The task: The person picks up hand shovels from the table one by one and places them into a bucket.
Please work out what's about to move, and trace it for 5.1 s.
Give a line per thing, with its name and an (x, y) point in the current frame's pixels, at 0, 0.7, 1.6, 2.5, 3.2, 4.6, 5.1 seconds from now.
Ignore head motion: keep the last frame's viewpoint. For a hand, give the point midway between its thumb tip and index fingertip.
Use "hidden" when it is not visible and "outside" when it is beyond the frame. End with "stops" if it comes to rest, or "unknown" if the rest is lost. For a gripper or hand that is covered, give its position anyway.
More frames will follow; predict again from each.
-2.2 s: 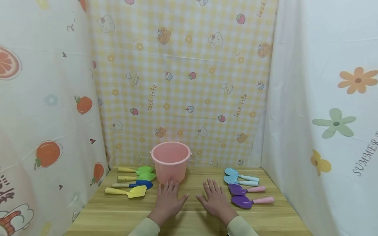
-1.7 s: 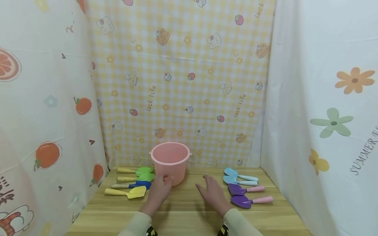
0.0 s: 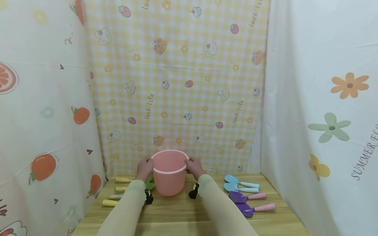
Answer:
pink plastic bucket: (169, 172) (174, 174) (187, 186) (192, 193) stops
left hand: (148, 159) (150, 164) (161, 174) (167, 181) (168, 181) (170, 171) (171, 172)
right hand: (183, 160) (188, 161) (205, 171) (210, 179) (210, 178) (230, 184) (254, 194)

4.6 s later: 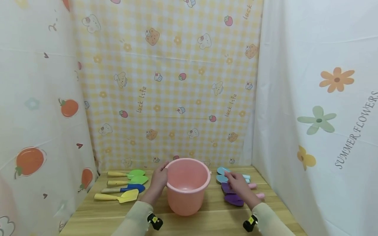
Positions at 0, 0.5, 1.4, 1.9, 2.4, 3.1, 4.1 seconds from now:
right hand: (223, 176) (245, 185) (245, 200) (246, 201) (245, 202) stops

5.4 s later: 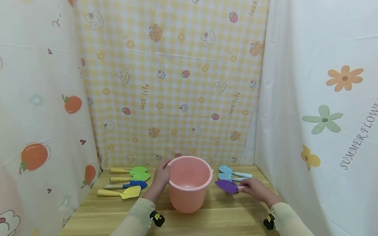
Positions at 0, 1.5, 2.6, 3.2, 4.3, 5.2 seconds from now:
pointed purple shovel with pink handle: (236, 188) (231, 169) (222, 164) (216, 163) (203, 169) (197, 171)
right hand: (238, 191) (235, 174) (224, 167) (218, 165) (205, 170) (198, 173)

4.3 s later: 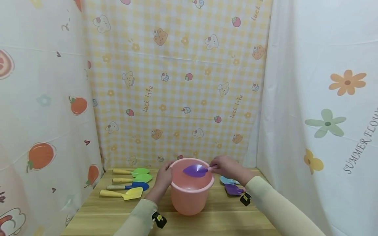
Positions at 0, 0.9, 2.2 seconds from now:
pointed purple shovel with pink handle: (205, 170) (199, 173) (194, 178)
right hand: (207, 172) (200, 175) (196, 179)

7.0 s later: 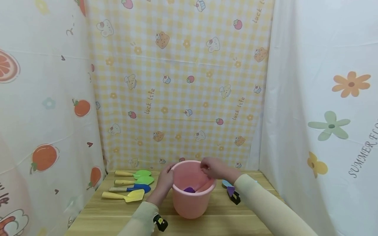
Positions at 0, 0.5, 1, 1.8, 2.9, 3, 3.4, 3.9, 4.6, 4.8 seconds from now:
square purple shovel with pink handle: (232, 191) (232, 191) (232, 191) (232, 191) (242, 191) stops
right hand: (199, 172) (222, 171) (237, 179) (245, 193) stops

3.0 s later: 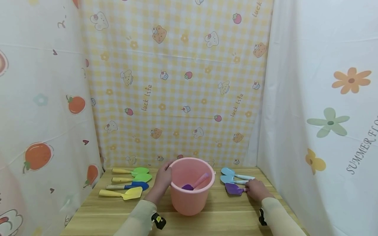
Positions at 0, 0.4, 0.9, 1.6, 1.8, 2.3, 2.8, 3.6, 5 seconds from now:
square purple shovel with pink handle: (242, 190) (242, 190) (241, 190) (242, 189) (242, 188) (241, 186) (240, 185) (238, 182) (233, 170)
right hand: (244, 191) (244, 192) (244, 193) (243, 192) (243, 191) (242, 190) (241, 189) (240, 188) (236, 177)

